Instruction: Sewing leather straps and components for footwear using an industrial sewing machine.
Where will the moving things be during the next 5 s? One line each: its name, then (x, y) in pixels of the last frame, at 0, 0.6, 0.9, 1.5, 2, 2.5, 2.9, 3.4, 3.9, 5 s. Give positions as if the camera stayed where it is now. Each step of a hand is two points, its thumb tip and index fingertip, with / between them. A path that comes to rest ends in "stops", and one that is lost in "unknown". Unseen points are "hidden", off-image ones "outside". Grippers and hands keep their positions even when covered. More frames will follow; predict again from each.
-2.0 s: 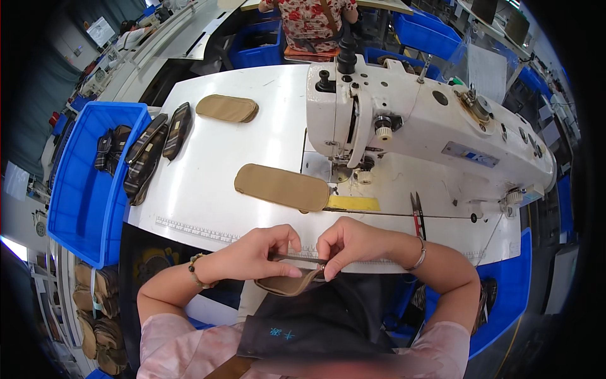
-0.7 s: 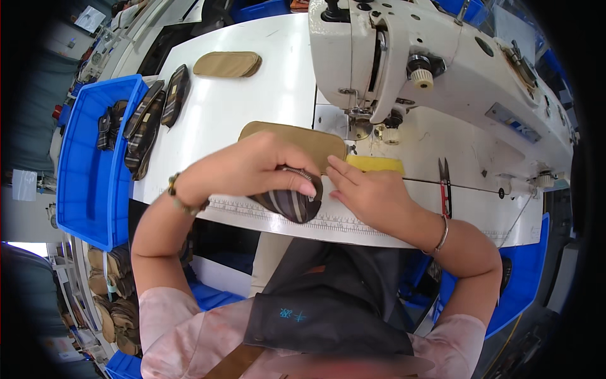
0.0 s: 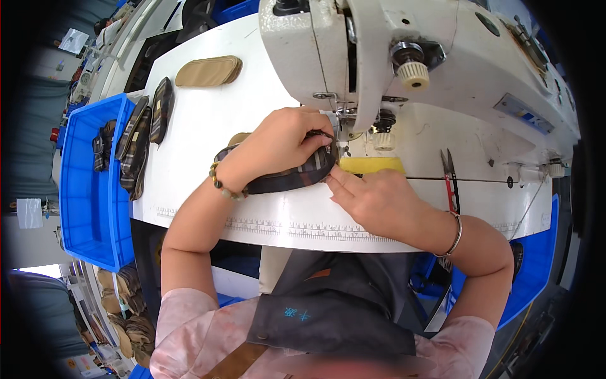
dark plaid zippered pouch: (279, 171) (284, 170) (285, 174) (283, 177) (280, 178) (282, 177) (289, 154) (291, 147) (291, 153) (280, 138)
tan oval fabric piece: (275, 150) (245, 137) (244, 137) (244, 136) (244, 137) (245, 136) (248, 123) (251, 118) (240, 121) (245, 115)
left hand: (325, 140)/(327, 135) (326, 140)/(328, 136) (328, 145)/(328, 139) (327, 153)/(325, 147) (328, 149)/(329, 145) (331, 148)/(327, 143) (330, 111)/(333, 101) (329, 101)/(337, 88) (321, 121)/(322, 104) (324, 128)/(330, 118)
right hand: (351, 199)/(338, 178) (345, 178)/(340, 169) (347, 190)/(340, 176) (346, 194)/(337, 181) (346, 194)/(337, 180) (350, 203)/(337, 179) (357, 166)/(344, 141) (361, 158)/(346, 132) (363, 156)/(348, 130) (363, 162)/(344, 140)

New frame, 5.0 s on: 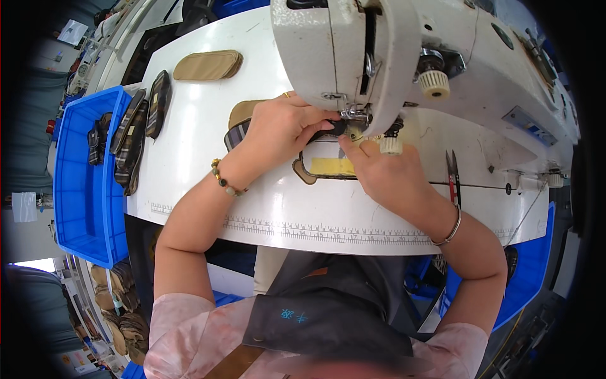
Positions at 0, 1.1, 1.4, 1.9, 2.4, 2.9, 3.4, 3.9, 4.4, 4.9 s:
dark plaid zippered pouch: (279, 135) (282, 139) (284, 141) (286, 148) (286, 148) (285, 146) (283, 139) (289, 149) (300, 173) (305, 175)
tan oval fabric piece: (244, 111) (244, 119) (245, 122) (245, 125) (247, 125) (245, 123) (243, 120) (242, 130) (259, 186) (269, 191)
right hand: (363, 163)/(345, 140) (362, 165)/(342, 141) (361, 164)/(342, 144) (361, 146)/(350, 135) (357, 148)/(350, 135) (361, 145)/(356, 140) (367, 154)/(353, 135) (365, 145)/(354, 130) (364, 157)/(349, 142) (349, 167)/(340, 153)

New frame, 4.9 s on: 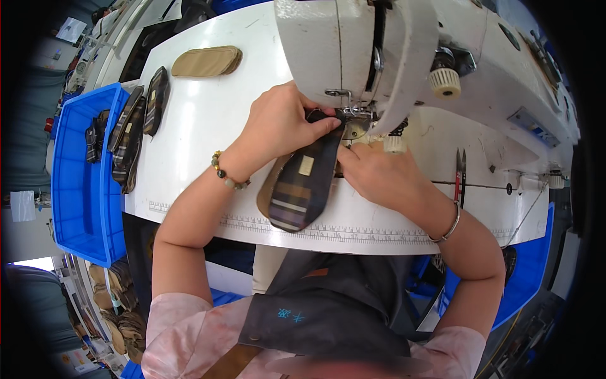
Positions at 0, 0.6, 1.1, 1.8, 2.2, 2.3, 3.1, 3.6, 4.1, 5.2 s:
dark plaid zippered pouch: (305, 173) (309, 177) (309, 175) (310, 176) (313, 176) (315, 177) (327, 166) (321, 148) (326, 128) (327, 123)
tan oval fabric piece: (268, 189) (269, 195) (270, 194) (283, 192) (338, 169) (340, 166) (302, 111) (296, 119) (300, 108) hidden
left hand: (334, 123)/(326, 109) (336, 132)/(327, 118) (333, 124)/(326, 110) (331, 120)/(323, 109) (331, 120)/(325, 109) (331, 122)/(324, 110) (314, 169)/(340, 147) (321, 196)/(339, 168) (331, 165)/(340, 150) (315, 145)/(325, 136)
right hand: (349, 165)/(341, 150) (361, 158)/(351, 141) (352, 164)/(341, 142) (340, 187)/(347, 180) (344, 211)/(350, 205) (344, 212)/(350, 204) (348, 210)/(354, 198) (348, 217)/(351, 200) (347, 197)/(348, 179) (350, 152)/(361, 149)

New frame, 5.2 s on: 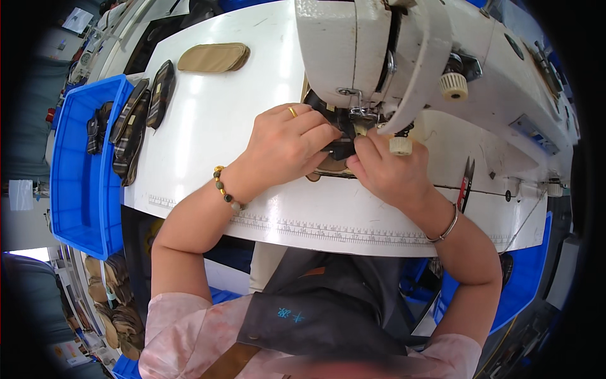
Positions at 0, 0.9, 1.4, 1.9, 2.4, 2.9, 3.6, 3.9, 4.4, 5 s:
dark plaid zippered pouch: (333, 123) (329, 127) (332, 123) (334, 121) (330, 110) (328, 111) (328, 110) (328, 110) (324, 110) (306, 94)
left hand: (320, 145)/(331, 135) (323, 169)/(340, 146) (330, 165)/(340, 155) (333, 164)/(340, 157) (338, 131)/(342, 122) (341, 131)/(342, 120) (342, 135)/(343, 122) (340, 134)/(343, 122) (338, 124)/(340, 117) (337, 120)/(337, 111)
right hand: (354, 153)/(366, 150) (354, 170)/(360, 175) (360, 195)/(365, 194) (357, 193)/(361, 192) (357, 163)/(351, 144) (358, 165)/(351, 145) (364, 153)/(353, 136) (368, 161)/(357, 137) (368, 152)/(353, 124) (364, 154)/(365, 152)

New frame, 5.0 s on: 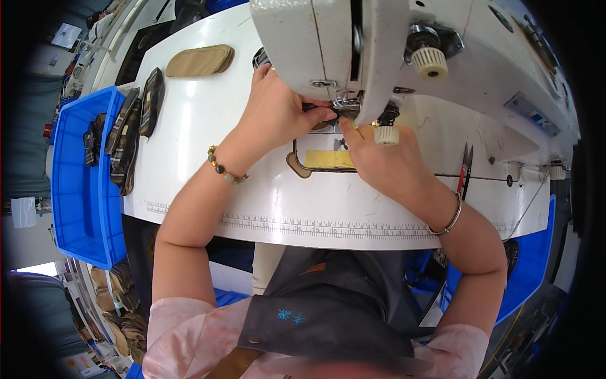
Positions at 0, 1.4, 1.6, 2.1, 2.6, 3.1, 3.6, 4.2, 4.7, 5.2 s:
dark plaid zippered pouch: (294, 90) (284, 113) (283, 112) (282, 117) (280, 98) (278, 120) (275, 113) (274, 109) (273, 114) (272, 122)
tan oval fabric piece: hidden (315, 134) (315, 134) (311, 140) (318, 133) (320, 140) (325, 141) hidden hidden hidden
left hand: (327, 114)/(326, 105) (290, 117)/(321, 113) (292, 125)/(319, 118) (304, 117)/(319, 110) (311, 126)/(316, 118) (317, 127)/(320, 122) (314, 136)/(332, 125) (313, 141)/(332, 128) (316, 140)/(336, 125) (323, 143)/(331, 131)
right hand: (357, 147)/(358, 145) (353, 160)/(334, 135) (353, 161)/(335, 135) (343, 149)/(325, 127) (348, 150)/(341, 141) (351, 142)/(346, 134) (353, 143)/(355, 143) (339, 168)/(331, 138) (347, 158)/(336, 137) (351, 162)/(345, 153)

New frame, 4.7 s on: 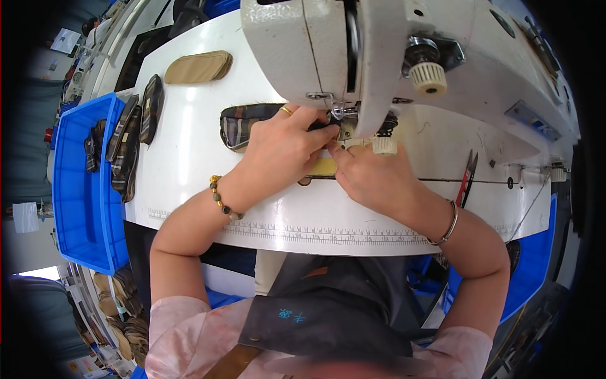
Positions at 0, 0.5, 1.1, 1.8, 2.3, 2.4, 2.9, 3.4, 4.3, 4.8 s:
dark plaid zippered pouch: (270, 121) (269, 130) (268, 134) (282, 141) (284, 146) (284, 146) (297, 161) (301, 174) stops
left hand: (313, 147)/(334, 131) (320, 150)/(328, 137) (313, 145)/(329, 133) (301, 135)/(313, 125) (314, 140)/(331, 135) (314, 142)/(331, 135) (315, 146)/(331, 131) (314, 142)/(328, 127) (311, 144)/(333, 125) (312, 142)/(333, 123)
right hand: (345, 164)/(334, 143) (349, 168)/(343, 159) (352, 161)/(338, 139) (355, 161)/(339, 136) (355, 164)/(340, 143) (355, 164)/(339, 142) (356, 155)/(342, 137) (353, 153)/(351, 147) (354, 163)/(343, 149) (354, 163)/(341, 146)

